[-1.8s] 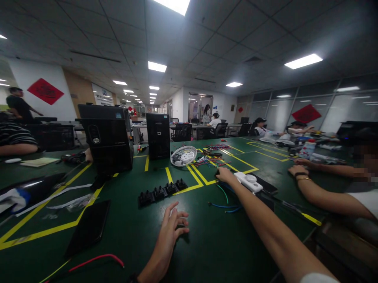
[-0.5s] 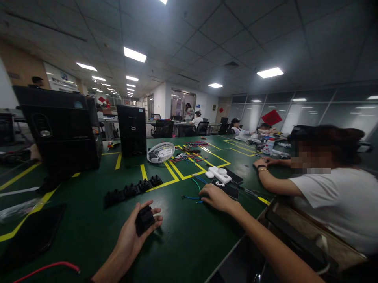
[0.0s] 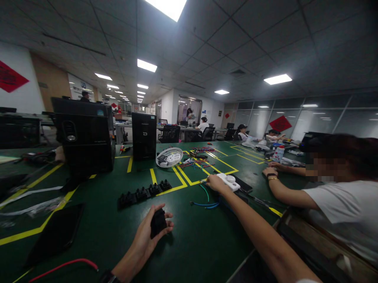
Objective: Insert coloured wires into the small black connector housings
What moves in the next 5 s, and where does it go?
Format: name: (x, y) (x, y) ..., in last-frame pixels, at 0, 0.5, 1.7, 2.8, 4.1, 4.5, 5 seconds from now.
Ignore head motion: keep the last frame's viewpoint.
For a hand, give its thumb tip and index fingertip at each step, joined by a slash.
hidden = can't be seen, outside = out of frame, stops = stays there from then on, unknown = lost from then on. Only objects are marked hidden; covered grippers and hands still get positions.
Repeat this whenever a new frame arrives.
black connector housing: (158, 222) (158, 219) (147, 209) (147, 213) (131, 215) (160, 225) (143, 214)
long blue wire: hidden (214, 187) (150, 270) (171, 254) (140, 230) (124, 154) outside
left hand: (158, 206)/(164, 204) (153, 204)/(161, 203) (128, 200)/(137, 198) (140, 199)/(145, 206) (117, 200)/(128, 201) (155, 205)/(163, 214) (133, 204)/(147, 203)
right hand: (206, 184)/(207, 183) (211, 156)/(211, 156) (151, 214)/(138, 206) (155, 217)/(144, 209) (150, 230)/(145, 229) (143, 162)/(140, 156) (114, 242)/(115, 208)

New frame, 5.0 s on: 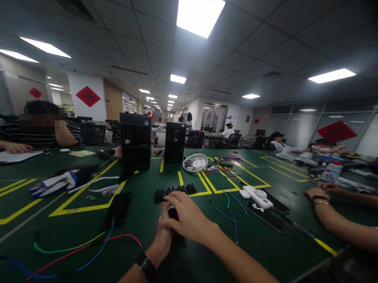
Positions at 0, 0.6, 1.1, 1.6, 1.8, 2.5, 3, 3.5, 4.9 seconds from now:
black connector housing: (173, 213) (202, 187) (223, 183) stops
black connector housing: (159, 196) (159, 196) (162, 192) (189, 188) (188, 189) (179, 197) (182, 199) (182, 199) (180, 204)
short blue wire: (240, 203) hidden hidden hidden hidden (199, 199) (194, 205) hidden (188, 202)
left hand: (168, 202)/(178, 203) (171, 203)/(168, 193) (167, 194)/(163, 188) (194, 189)/(189, 183) (196, 192)/(191, 186) (186, 201)/(179, 190) (182, 198)/(179, 191) (188, 199)/(182, 191) (169, 195)/(171, 191)
right hand: (158, 229)/(158, 202) (206, 191)/(202, 185) (227, 192)/(225, 188) (235, 195)/(235, 196) (234, 192)/(234, 193) (194, 195)/(191, 196) (191, 204)/(187, 203) (190, 208)/(188, 208) (189, 201)/(190, 205)

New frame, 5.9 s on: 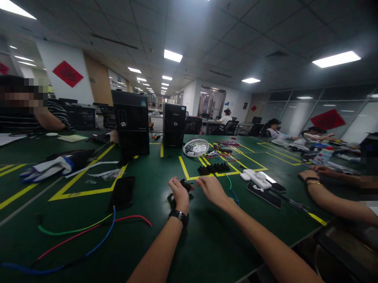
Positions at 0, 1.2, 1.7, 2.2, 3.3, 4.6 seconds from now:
black connector housing: (185, 186) (187, 183) (171, 180) hidden (185, 184) (186, 182)
short blue wire: (194, 181) (196, 191) (205, 187) (148, 208) stops
short green wire: (230, 182) (230, 182) (230, 182) (230, 182) (203, 187) (202, 193)
left hand: (177, 179)/(178, 178) (182, 175)/(182, 169) (167, 175)/(165, 169) unknown
right hand: (198, 186)/(199, 192) (201, 191)/(200, 200) (207, 189)/(205, 198) (179, 188)/(175, 186) (203, 187)/(200, 185) (199, 192)/(191, 183)

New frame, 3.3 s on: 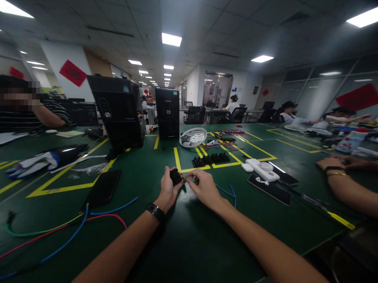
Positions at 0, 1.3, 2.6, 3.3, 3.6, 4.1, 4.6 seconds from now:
black connector housing: (175, 177) (176, 175) hidden (156, 167) stops
black connector housing: (197, 162) (197, 162) (197, 162) (191, 166) (186, 168) (188, 170) (188, 171)
short green wire: (190, 180) (187, 187) (215, 162) (205, 169) (197, 171) hidden hidden
right hand: (189, 181)/(186, 178) (183, 186)/(174, 176) (216, 164)/(214, 163) (207, 168)/(202, 165) (200, 173)/(193, 168) stops

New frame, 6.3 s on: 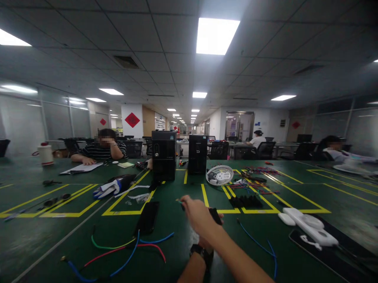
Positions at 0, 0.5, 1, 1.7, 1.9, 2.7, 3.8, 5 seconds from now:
black connector housing: hidden (210, 213) (196, 199) stops
black connector housing: (236, 202) (236, 202) (236, 202) (230, 205) (212, 208) (204, 227) (202, 221) (203, 226)
short green wire: (180, 202) (134, 237) stops
blue wire with brass terminal: (275, 259) (275, 259) (275, 259) hidden hidden (263, 261) (210, 227) (208, 238)
right hand: (185, 205)/(182, 204) (213, 219)/(205, 204) (197, 206)/(192, 188) (226, 202)/(226, 200) (211, 209)/(212, 200) (265, 261)/(263, 264) (211, 228)/(204, 222) (210, 238)/(203, 234)

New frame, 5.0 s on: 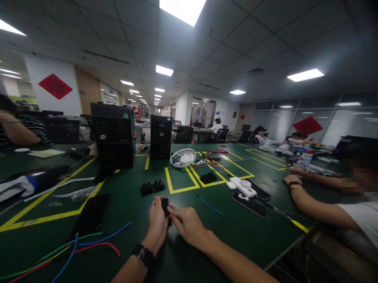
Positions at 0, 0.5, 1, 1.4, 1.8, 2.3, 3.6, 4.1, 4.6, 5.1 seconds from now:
black connector housing: (165, 207) (155, 204) (163, 203) (169, 203) (173, 182) (167, 184) stops
black connector housing: (204, 178) (204, 178) (204, 178) (204, 178) (204, 178) hidden (161, 199) (164, 198) (165, 198) (166, 200)
blue wire with brass terminal: (170, 215) (199, 197) (93, 232) stops
short blue wire: (209, 206) (209, 206) (209, 206) (209, 206) (209, 206) hidden (179, 195) (166, 206) (166, 207) hidden
left hand: (158, 196)/(164, 198) (151, 194)/(155, 194) unknown
right hand: (172, 216)/(165, 215) (196, 205)/(193, 206) (151, 206)/(148, 196) (176, 208)/(170, 194) (176, 185)/(171, 177) (184, 176)/(185, 171) (183, 197)/(181, 198) (169, 205)/(166, 202) (170, 206)/(166, 204) (169, 211)/(164, 208)

